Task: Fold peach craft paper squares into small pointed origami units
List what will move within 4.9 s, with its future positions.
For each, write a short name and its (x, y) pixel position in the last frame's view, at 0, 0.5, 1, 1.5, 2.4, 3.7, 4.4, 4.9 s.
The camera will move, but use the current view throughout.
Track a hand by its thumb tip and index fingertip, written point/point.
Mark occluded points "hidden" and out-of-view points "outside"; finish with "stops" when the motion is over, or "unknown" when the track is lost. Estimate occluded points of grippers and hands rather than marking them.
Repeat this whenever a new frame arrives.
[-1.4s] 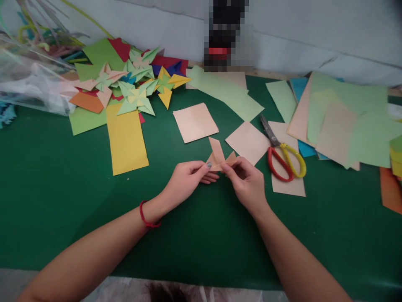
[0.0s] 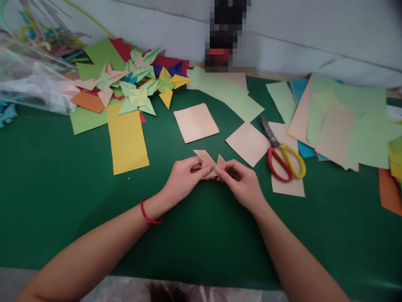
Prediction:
folded peach origami paper: (210, 164) (213, 165) (221, 158) (214, 160) (231, 152) (211, 164) stops
left hand: (212, 166)/(204, 175) (216, 167)/(214, 174) (215, 166)/(217, 172) (220, 170)/(219, 173) (208, 159)/(215, 165) (214, 166)/(206, 174) (215, 166)/(208, 173) (213, 166)/(201, 176)
right hand: (218, 172)/(219, 175) (222, 170)/(221, 173) (228, 164)/(229, 169) (222, 169)/(226, 174) (236, 158)/(238, 164) (217, 172)/(220, 175) stops

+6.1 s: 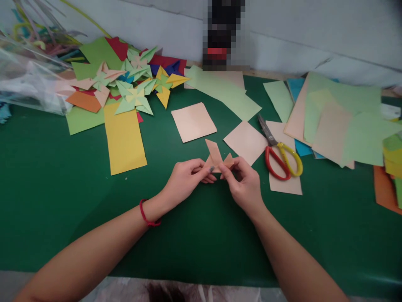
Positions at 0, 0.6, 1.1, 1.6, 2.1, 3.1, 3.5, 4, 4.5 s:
left hand: (214, 168)/(212, 176) (218, 173)/(216, 167) (212, 166)/(217, 173) (218, 171)/(219, 176) (218, 173)/(217, 180) (220, 177)/(222, 180) (216, 172)/(216, 176) (218, 176)/(220, 178) (220, 180)/(219, 191)

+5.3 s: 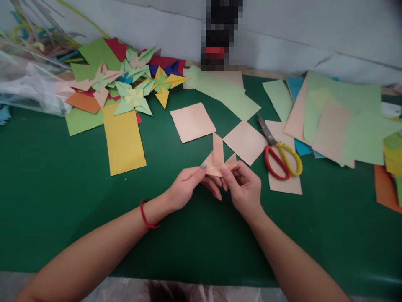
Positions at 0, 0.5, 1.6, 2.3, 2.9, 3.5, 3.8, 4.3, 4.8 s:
folded peach origami paper: (217, 160) (221, 158) (214, 172) (213, 177) (213, 178) (213, 178) (213, 181) (212, 179) (212, 172)
left hand: (207, 165)/(224, 185) (210, 162)/(218, 178) (210, 163)/(209, 165) (210, 164)/(209, 169) (209, 164)/(211, 168) (210, 165)/(211, 168) (211, 166)/(212, 170) (209, 165)/(211, 169) (206, 161)/(207, 166)
right hand: (223, 170)/(223, 177) (222, 169)/(223, 168) (220, 176)/(210, 174) (220, 177)/(216, 180) (219, 177)/(212, 170) (219, 175)/(213, 170) (218, 175)/(213, 170) (219, 175)/(216, 177) (220, 176)/(212, 176)

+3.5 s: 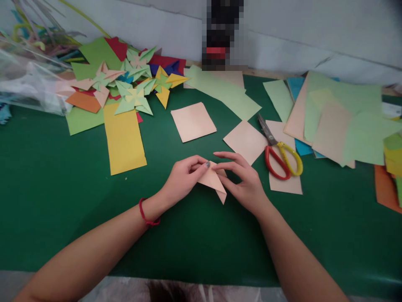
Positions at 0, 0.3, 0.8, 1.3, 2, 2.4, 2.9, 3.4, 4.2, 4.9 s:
folded peach origami paper: (214, 178) (214, 180) (213, 178) (212, 172) (209, 170) (207, 169) (211, 172) (214, 177) (212, 168) (217, 165)
left hand: (210, 164)/(211, 167) (212, 166)/(212, 170) (209, 165)/(211, 169) (207, 161)/(207, 165) (204, 158)/(205, 161) (203, 157)/(204, 160) (206, 159)/(206, 163) (208, 164)/(210, 168) (209, 165)/(211, 167) (216, 172)/(216, 170)
right hand: (220, 174)/(214, 170) (218, 174)/(214, 169) (220, 175)/(216, 176) (220, 176)/(213, 175) (222, 177)/(211, 175) (221, 178)/(211, 176) (218, 178)/(205, 173) (219, 182)/(209, 184) (217, 172)/(220, 170) (222, 168)/(227, 168)

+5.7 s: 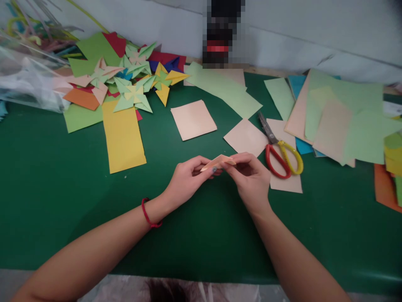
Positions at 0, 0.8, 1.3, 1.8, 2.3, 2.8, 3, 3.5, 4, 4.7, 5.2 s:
left hand: (217, 169)/(217, 168) (214, 165)/(217, 168) (214, 166)/(213, 167) (213, 164)/(214, 167) (211, 162)/(213, 165) (211, 162)/(213, 166) (210, 162)/(212, 167) (213, 167)/(214, 168) (210, 163)/(212, 169) (215, 166)/(215, 169) (214, 166)/(213, 171)
right hand: (225, 164)/(230, 164) (224, 163)/(232, 158) (226, 161)/(230, 161) (226, 161)/(230, 160) (228, 160)/(234, 157) (227, 159)/(231, 157) (227, 160)/(231, 157) (224, 162)/(228, 159) (224, 161)/(228, 160) (222, 164)/(226, 162) (218, 165)/(221, 166)

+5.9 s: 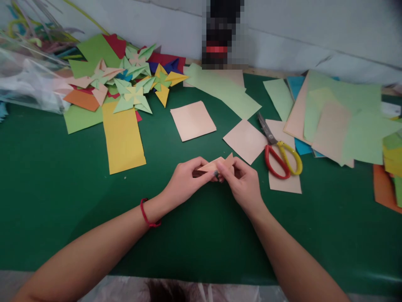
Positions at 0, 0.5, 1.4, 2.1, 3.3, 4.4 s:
left hand: (216, 172)/(214, 174) (215, 173)/(214, 175) (211, 163)/(213, 176) (217, 169)/(212, 178) (213, 162)/(207, 172) (218, 173)/(214, 175)

